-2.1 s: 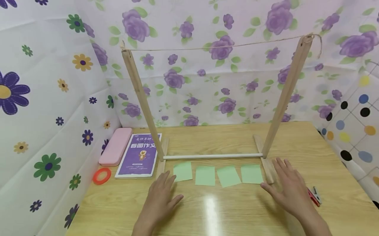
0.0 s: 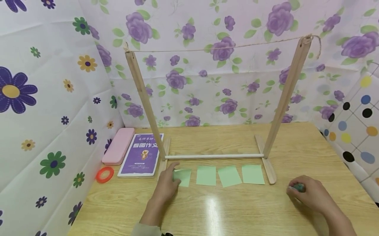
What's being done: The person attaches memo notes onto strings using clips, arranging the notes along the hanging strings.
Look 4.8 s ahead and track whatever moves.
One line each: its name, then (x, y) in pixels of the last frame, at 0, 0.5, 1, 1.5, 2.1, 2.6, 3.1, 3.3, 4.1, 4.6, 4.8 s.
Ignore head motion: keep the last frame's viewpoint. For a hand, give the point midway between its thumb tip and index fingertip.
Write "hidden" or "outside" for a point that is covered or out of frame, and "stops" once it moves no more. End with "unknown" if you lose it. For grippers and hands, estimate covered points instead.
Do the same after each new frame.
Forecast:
green memo note: (182, 177) (182, 177) (182, 176) (182, 175) (176, 155) (169, 141) (166, 124) (162, 113) (153, 94) (149, 85) (148, 82)
gray clothespin: (291, 188) (288, 180) (276, 194) (276, 186) (257, 154) (238, 124) (219, 92) (206, 75) (158, 44) (150, 49) (150, 52)
left hand: (179, 170) (177, 170) (177, 169) (177, 170) (171, 155) (162, 138) (157, 125) (152, 116) (144, 99) (139, 90) (137, 87)
right hand: (282, 186) (279, 178) (274, 194) (271, 182) (257, 150) (239, 123) (220, 93) (208, 75) (157, 36) (146, 41) (145, 43)

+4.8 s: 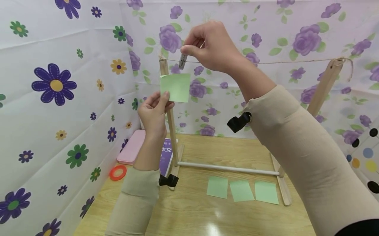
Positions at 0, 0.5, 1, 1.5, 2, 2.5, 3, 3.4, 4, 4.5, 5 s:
gray clothespin: (183, 60) (179, 60) (178, 64) stops
left hand: (165, 92) (166, 87) (166, 85) (166, 85) (165, 86) (169, 94) (185, 119) (198, 149) (211, 182) stops
right hand: (181, 52) (176, 53) (175, 57) (173, 60) (179, 50) (201, 65) (226, 109) (246, 141) (276, 171) (296, 181) (306, 188)

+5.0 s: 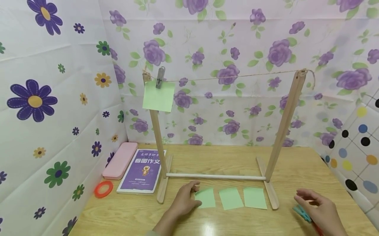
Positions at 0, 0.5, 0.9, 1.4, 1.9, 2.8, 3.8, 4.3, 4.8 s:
green memo note: (205, 198) (204, 199) (204, 200) (203, 200) (203, 199) (198, 173) (194, 154) (195, 144) (196, 141)
turquoise clothespin: (303, 213) (301, 210) (301, 212) (299, 209) (298, 200) (297, 193) (277, 171) (262, 158) (251, 142)
left hand: (199, 191) (197, 189) (197, 197) (195, 200) (195, 198) (192, 175) (186, 157) (185, 148) (185, 143)
right hand: (290, 190) (289, 204) (292, 207) (290, 205) (290, 196) (289, 185) (273, 166) (259, 154) (249, 140)

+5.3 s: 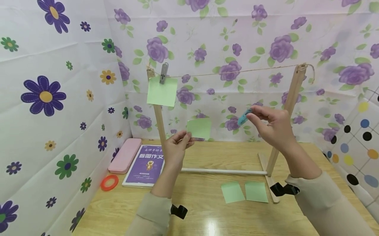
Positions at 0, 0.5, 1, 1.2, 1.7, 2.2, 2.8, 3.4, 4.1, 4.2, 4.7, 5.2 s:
green memo note: (199, 128) (200, 124) (199, 118) (200, 116) (200, 104) (198, 97) (198, 96) (198, 95) (197, 93) (197, 93) (197, 93) (196, 97)
turquoise clothespin: (244, 118) (233, 103) (220, 80) (215, 70) (205, 67) (201, 72) (201, 74) (198, 78) (198, 77) (198, 77) (197, 79) (197, 79)
left hand: (188, 132) (189, 129) (188, 124) (188, 121) (187, 110) (185, 106) (186, 104) (186, 103) (185, 102) (185, 102) (185, 102) (187, 104)
right hand: (243, 115) (232, 102) (221, 75) (216, 63) (202, 59) (196, 63) (198, 67) (196, 72) (195, 72) (195, 72) (195, 64) (204, 89)

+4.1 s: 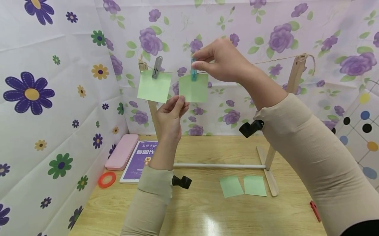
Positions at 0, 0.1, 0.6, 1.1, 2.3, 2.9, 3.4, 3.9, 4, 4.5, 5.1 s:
left hand: (180, 97) (180, 97) (180, 98) (183, 99) (205, 158) (207, 168) (213, 175) (221, 179) (222, 181) stops
right hand: (190, 65) (190, 65) (189, 57) (199, 84) (245, 163) (264, 170) (278, 175) (284, 184) (285, 186) (298, 190) (315, 199)

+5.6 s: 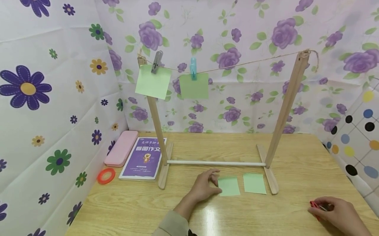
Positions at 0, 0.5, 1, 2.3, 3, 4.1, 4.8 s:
green memo note: (229, 187) (228, 187) (228, 186) (226, 172) (223, 155) (227, 143) (228, 138)
red clothespin: (315, 206) (308, 200) (291, 195) (294, 189) (291, 177) (288, 152) (286, 141)
left hand: (218, 179) (218, 183) (218, 185) (214, 170) (213, 159) (215, 146) (216, 141)
right hand: (305, 202) (296, 194) (283, 192) (292, 181) (289, 171) (287, 148) (285, 137)

